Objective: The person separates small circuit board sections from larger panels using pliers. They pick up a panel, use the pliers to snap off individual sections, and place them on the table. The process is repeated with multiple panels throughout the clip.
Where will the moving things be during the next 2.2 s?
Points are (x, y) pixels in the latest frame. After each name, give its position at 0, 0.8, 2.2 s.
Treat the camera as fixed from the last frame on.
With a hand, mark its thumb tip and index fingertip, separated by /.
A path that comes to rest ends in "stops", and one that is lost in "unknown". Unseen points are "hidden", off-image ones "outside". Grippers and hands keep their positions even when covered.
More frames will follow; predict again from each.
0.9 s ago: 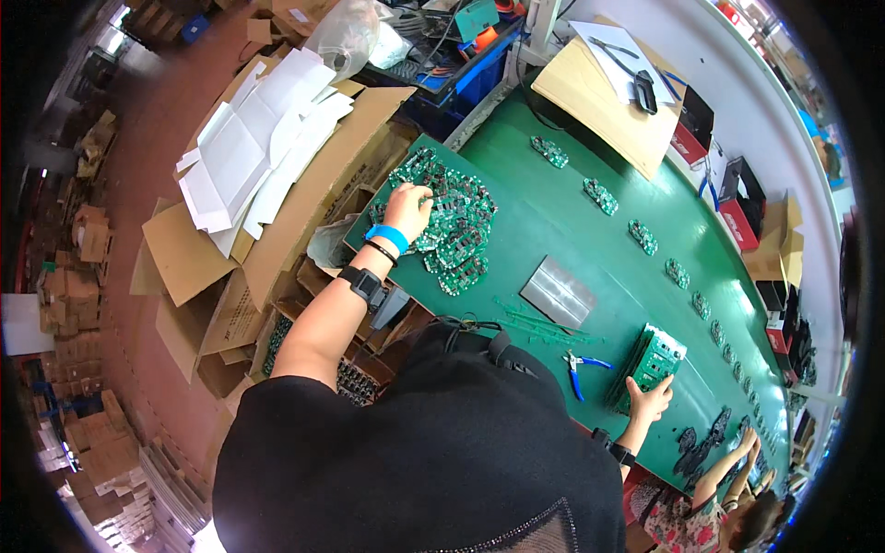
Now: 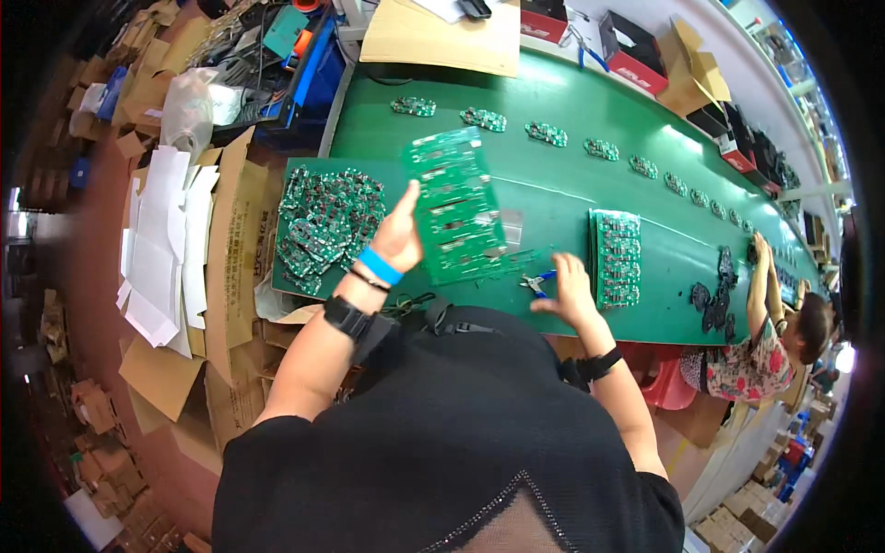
green circuit board panel: (455, 206) (449, 216) (429, 219)
blue-handled cutting pliers: (536, 283) (507, 187) (525, 197)
left hand: (420, 181)/(453, 179) (411, 194)/(445, 182) (386, 186)/(442, 179)
right hand: (537, 300)/(555, 251) (530, 216)/(531, 165) (540, 222)/(545, 178)

